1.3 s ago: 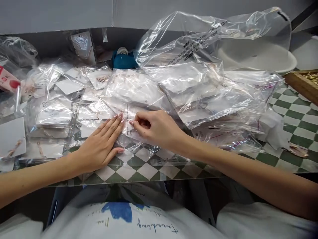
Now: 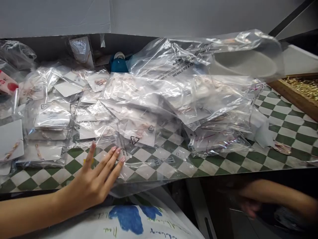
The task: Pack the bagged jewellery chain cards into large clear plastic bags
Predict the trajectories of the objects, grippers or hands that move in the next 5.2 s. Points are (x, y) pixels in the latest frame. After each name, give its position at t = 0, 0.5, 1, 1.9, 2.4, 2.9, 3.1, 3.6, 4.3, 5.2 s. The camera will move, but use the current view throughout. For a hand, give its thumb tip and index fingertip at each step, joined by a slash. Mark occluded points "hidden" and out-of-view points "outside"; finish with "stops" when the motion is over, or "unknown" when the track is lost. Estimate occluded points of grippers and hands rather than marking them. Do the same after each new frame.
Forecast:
large clear plastic bag with recycling mark: (144, 159) (144, 166) (129, 93) (142, 88) (233, 55) (231, 71) stops
large clear plastic bag with warning text: (199, 61) (190, 80) (197, 65) (197, 65) (197, 65) (194, 79) (211, 100) hidden (157, 124) hidden
left hand: (121, 187)/(126, 162) (106, 126)/(125, 128) unknown

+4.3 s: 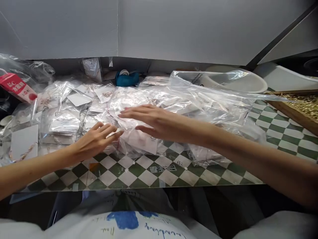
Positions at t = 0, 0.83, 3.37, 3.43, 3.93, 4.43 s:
large clear plastic bag with warning text: (157, 129) hidden hidden hidden hidden (155, 142)
bagged white card with pink and gold chain: hidden hidden (204, 137) (196, 132) (125, 139) (112, 134)
left hand: (112, 138)/(125, 134) (139, 114)/(122, 127) (155, 116)/(150, 130) (152, 112)/(147, 126) (187, 82)/(189, 100) (127, 94)/(111, 101)
right hand: (136, 126)/(116, 119) (144, 42)/(105, 81) (223, 141)/(215, 144) (206, 138)/(191, 134) (145, 143)/(136, 140) (123, 134)/(126, 143)

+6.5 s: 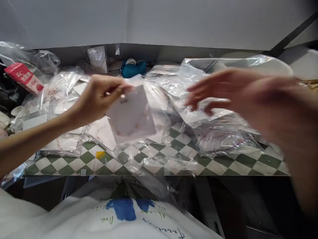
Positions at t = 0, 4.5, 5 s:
large clear plastic bag with warning text: (147, 136) (150, 125) (145, 125)
bagged white card with pink and gold chain: (132, 114) (120, 121) (120, 121)
bagged white jewellery chain card: hidden (194, 118) (301, 98)
left hand: (130, 87)/(121, 103) (184, 146)/(189, 126) (179, 97)/(175, 103)

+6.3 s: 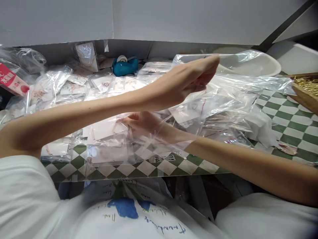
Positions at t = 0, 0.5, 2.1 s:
large clear plastic bag with warning text: (144, 126) (140, 129) (134, 136)
bagged white jewellery chain card: (109, 126) (104, 122) (104, 129)
left hand: (201, 79)/(201, 84) (94, 122)/(81, 142) (101, 138)/(89, 147)
right hand: (118, 119)/(134, 124) (117, 125)/(117, 131) unknown

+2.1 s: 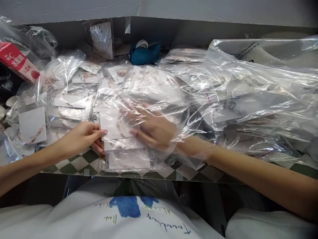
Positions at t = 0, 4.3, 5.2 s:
large clear plastic bag with warning text: (152, 133) (179, 135) (128, 85)
bagged white jewellery chain card: (118, 123) (128, 118) hidden
left hand: (116, 133)/(101, 141) (161, 186)/(162, 148) unknown

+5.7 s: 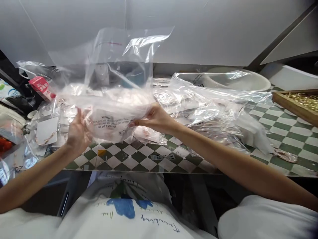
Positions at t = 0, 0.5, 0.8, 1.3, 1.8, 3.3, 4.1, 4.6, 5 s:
large clear plastic bag with warning text: (117, 100) (124, 118) (130, 107) (136, 101) (131, 104) (139, 120) (136, 126) (137, 119) (127, 118)
right hand: (131, 126)/(130, 124) (132, 126)/(131, 121) (143, 115)/(139, 103) (152, 124)/(137, 111) (143, 128)/(140, 125) (179, 67)/(178, 74) (116, 74)/(117, 80) (183, 12)/(163, 36) unknown

